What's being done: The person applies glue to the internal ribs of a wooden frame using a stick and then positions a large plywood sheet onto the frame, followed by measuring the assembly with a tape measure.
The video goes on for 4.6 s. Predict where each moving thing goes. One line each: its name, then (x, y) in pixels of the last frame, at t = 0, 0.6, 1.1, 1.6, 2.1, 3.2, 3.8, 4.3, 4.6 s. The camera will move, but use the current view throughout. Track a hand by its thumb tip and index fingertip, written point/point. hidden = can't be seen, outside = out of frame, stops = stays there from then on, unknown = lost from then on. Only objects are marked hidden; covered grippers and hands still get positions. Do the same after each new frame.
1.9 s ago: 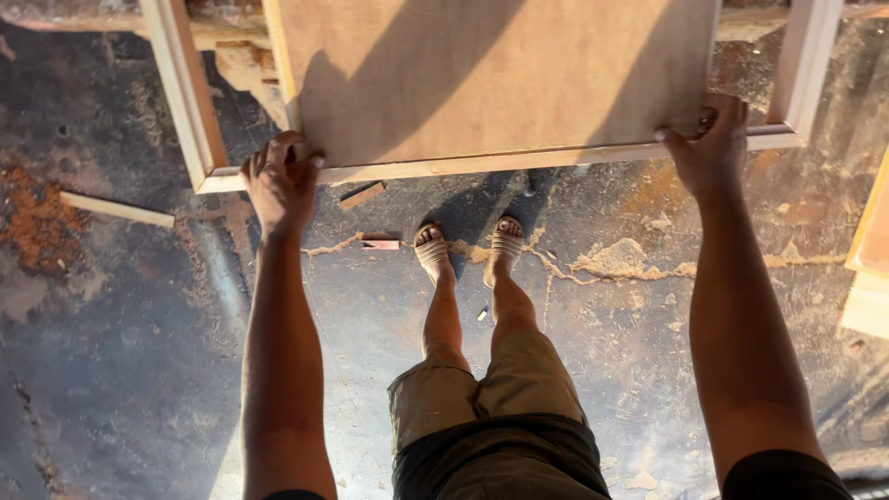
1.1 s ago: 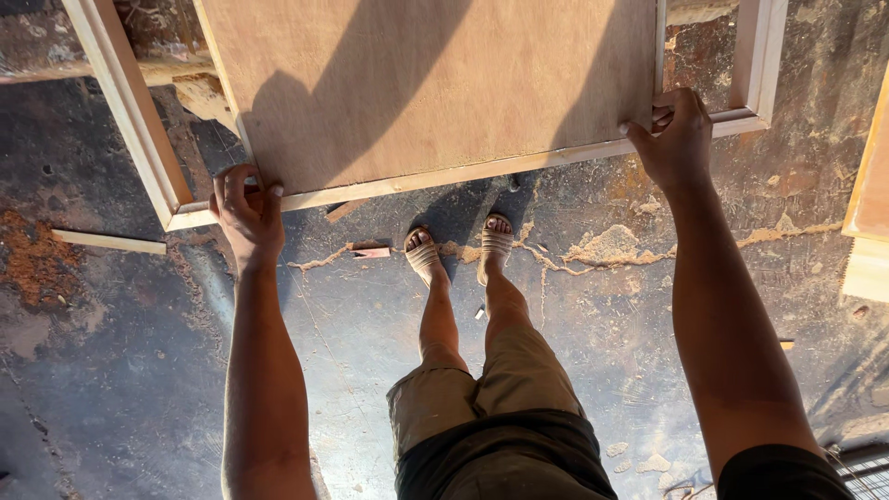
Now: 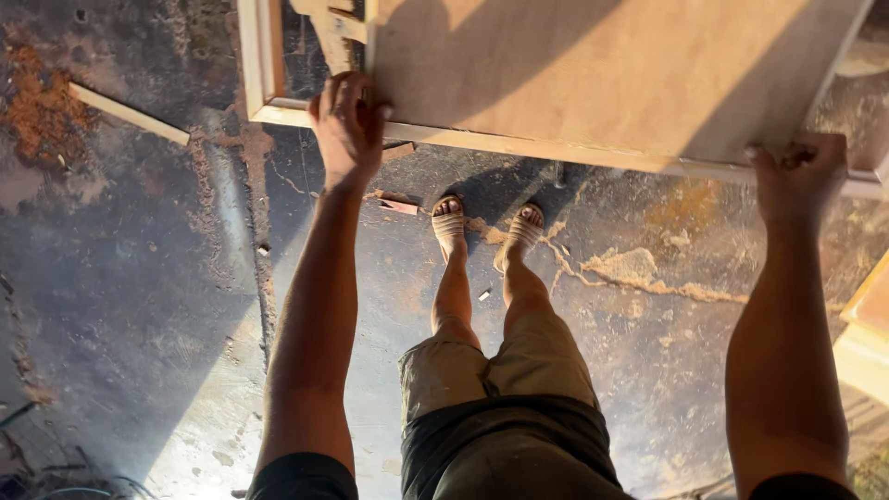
large plywood sheet: (597, 72) (595, 72) (602, 63) outside stops
blue tape measure: hidden hidden hidden hidden hidden hidden (566, 158) (578, 323) (631, 340)
left hand: (387, 103)/(374, 80) (390, 105)/(371, 79) (390, 107)/(370, 79) (499, 128)/(481, 89) (652, 163)/(662, 131) (556, 273)/(539, 261) (552, 247)/(538, 223) (563, 305)/(565, 292) (611, 326)/(616, 308)
right hand: (760, 160)/(801, 144) (760, 156)/(789, 142) (768, 154)/(796, 140) (705, 217)/(702, 218) (609, 224)/(612, 219) (593, 134)/(600, 116) (567, 171)/(564, 143) (580, 329)/(574, 298) (629, 356)/(623, 317)

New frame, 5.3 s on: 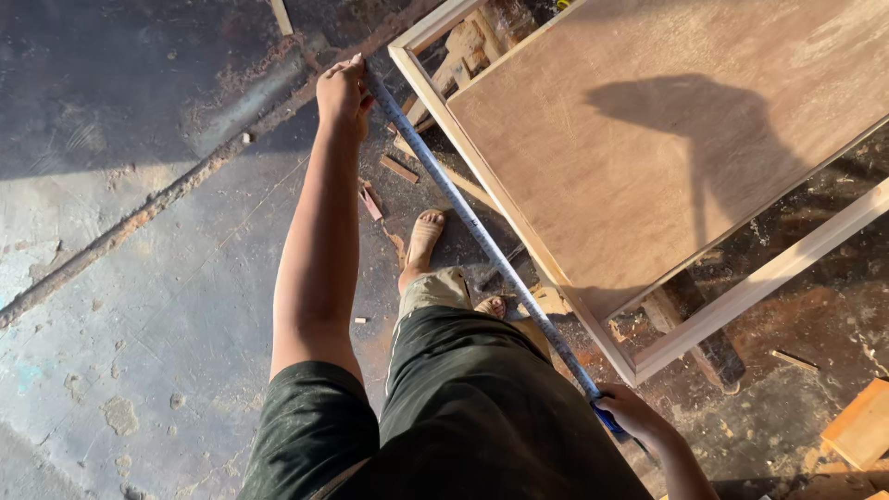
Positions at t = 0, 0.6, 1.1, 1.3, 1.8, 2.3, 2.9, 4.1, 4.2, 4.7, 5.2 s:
blue tape measure: (608, 417) (591, 325) (610, 336) (622, 353) (619, 378) (674, 471) (633, 398) (631, 385) (631, 378) (628, 365) (628, 364)
yellow pencil: hidden hidden hidden hidden hidden hidden hidden (723, 347) (609, 235) (521, 204) (519, 207)
left hand: (356, 61)/(360, 73) (399, 52)/(393, 43) (463, 116)/(459, 97) (577, 233)/(576, 231) (537, 233)/(512, 220) (500, 178)/(508, 197) (504, 182)/(503, 202) (633, 344)/(673, 322) (576, 260)/(597, 241) (527, 213)/(530, 209) (525, 214)/(527, 213)
right hand: (593, 396)/(586, 394) (587, 324)/(587, 344) (598, 327)/(609, 355) (608, 337)/(613, 358) (615, 354)/(611, 368) (649, 437)/(649, 446) (619, 373)/(622, 397) (628, 358)/(628, 368) stops

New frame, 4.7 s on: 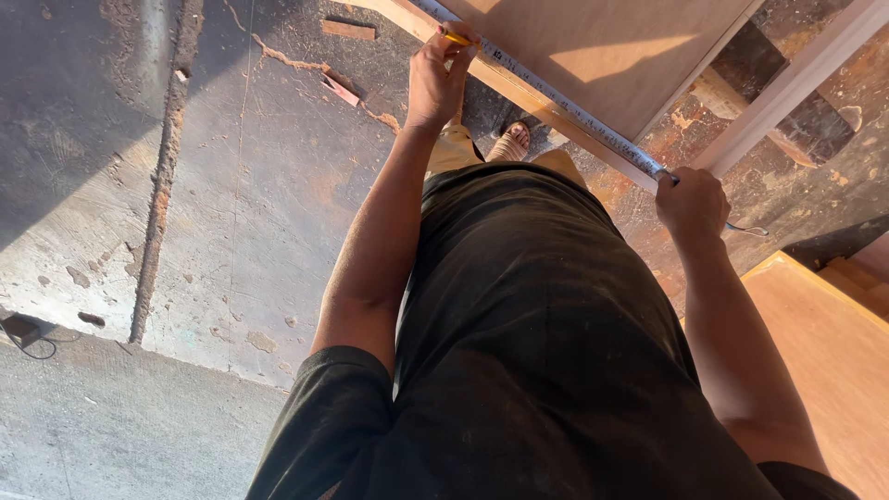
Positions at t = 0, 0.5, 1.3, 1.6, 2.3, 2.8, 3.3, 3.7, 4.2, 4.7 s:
blue tape measure: (672, 186) (672, 184) (673, 186) (671, 183) (672, 186) (673, 182) (672, 186) (648, 191) (593, 165) (629, 186)
yellow pencil: (456, 37) (457, 41) (463, 50) (461, 45) (462, 41) (465, 42) (379, 62) (392, 16) outside outside
left hand: (470, 46)/(471, 38) (469, 47)/(471, 45) (470, 46)/(474, 47) (472, 45)/(475, 43) (475, 46)/(475, 45) (474, 45)/(474, 46) (408, 77)/(410, 67) (420, 8)/(422, 11) outside/(354, 0) outside/(361, 1)
right hand: (664, 174)/(672, 184) (664, 173)/(672, 185) (665, 174)/(671, 186) (664, 172)/(671, 184) (665, 174)/(672, 186) (665, 172)/(671, 183) (663, 176)/(670, 186) (642, 173)/(645, 179) (578, 153)/(588, 174) (621, 182)/(624, 186)

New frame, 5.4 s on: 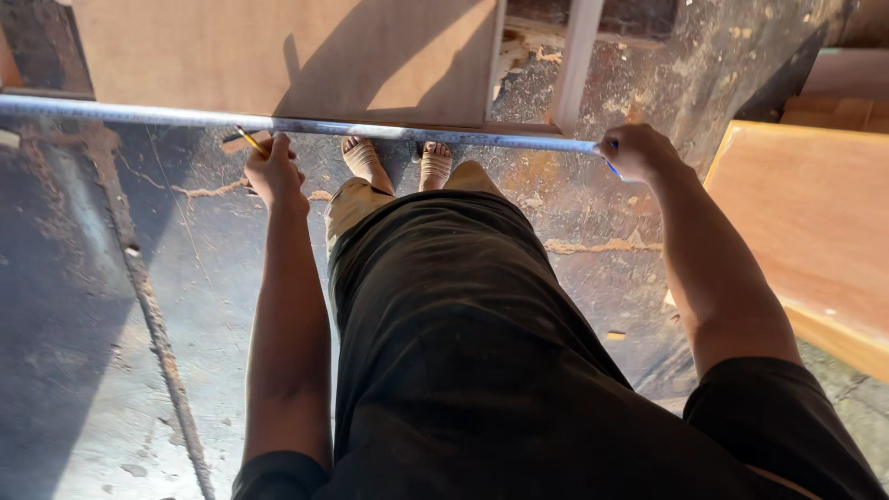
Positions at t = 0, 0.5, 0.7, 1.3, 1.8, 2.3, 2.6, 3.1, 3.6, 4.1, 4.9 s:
blue tape measure: (611, 157) (608, 143) (607, 142) (604, 141) (605, 140) (608, 146) (612, 152) (611, 150) (611, 152) (621, 170) (598, 172)
yellow pencil: (254, 143) (312, 159) (322, 155) (330, 158) (333, 159) (310, 138) (321, 134) (321, 136) (321, 141) (305, 143) (275, 146)
left hand: (281, 134)/(285, 142) (339, 159)/(340, 166) (349, 159)/(349, 166) (354, 159)/(355, 166) (356, 160)/(359, 164) (334, 133)/(339, 140) (345, 128)/(348, 137) (348, 134)/(347, 136) (347, 134)/(346, 136) (326, 129)/(333, 136) (294, 131)/(301, 137)
right hand: (600, 149)/(604, 156) (600, 142)/(602, 151) (600, 142)/(602, 151) (600, 141)/(599, 149) (598, 141)/(600, 148) (598, 141)/(600, 148) (598, 141)/(603, 150) (597, 140)/(602, 149) (599, 140)/(606, 152) (608, 156)/(618, 164) (584, 160)/(601, 173)

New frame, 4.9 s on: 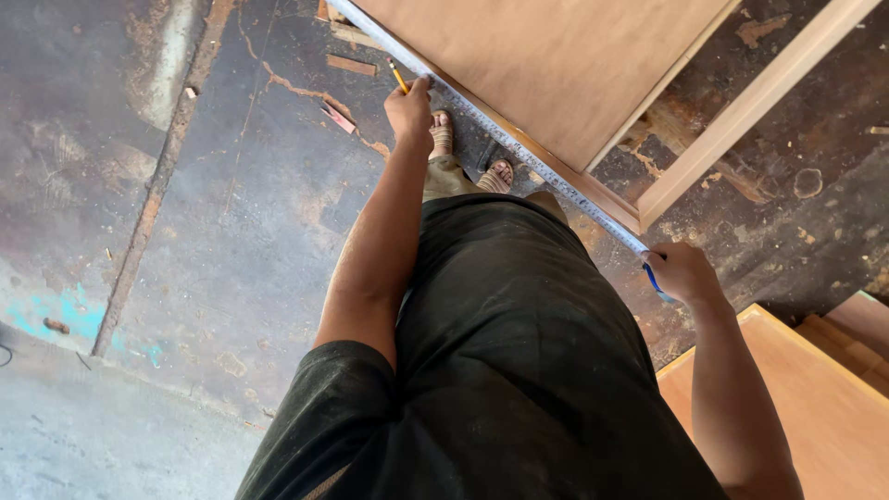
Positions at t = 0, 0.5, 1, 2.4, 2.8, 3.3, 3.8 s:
blue tape measure: (656, 269) (654, 258) (625, 237) (483, 122) (482, 123) stops
yellow pencil: (400, 79) (410, 80) (414, 76) (417, 71) (391, 82) (398, 82) (402, 83)
left hand: (424, 78)/(425, 86) (439, 84)/(435, 94) (441, 85)/(436, 90) (420, 92)/(426, 100) (403, 89)/(405, 85) (410, 87)/(413, 79) (411, 88)/(416, 79)
right hand: (646, 253)/(653, 272) (647, 243)/(646, 253) (613, 218)/(622, 239) (457, 88)/(484, 100) (456, 90)/(479, 108) (459, 91)/(485, 104) (459, 84)/(485, 95)

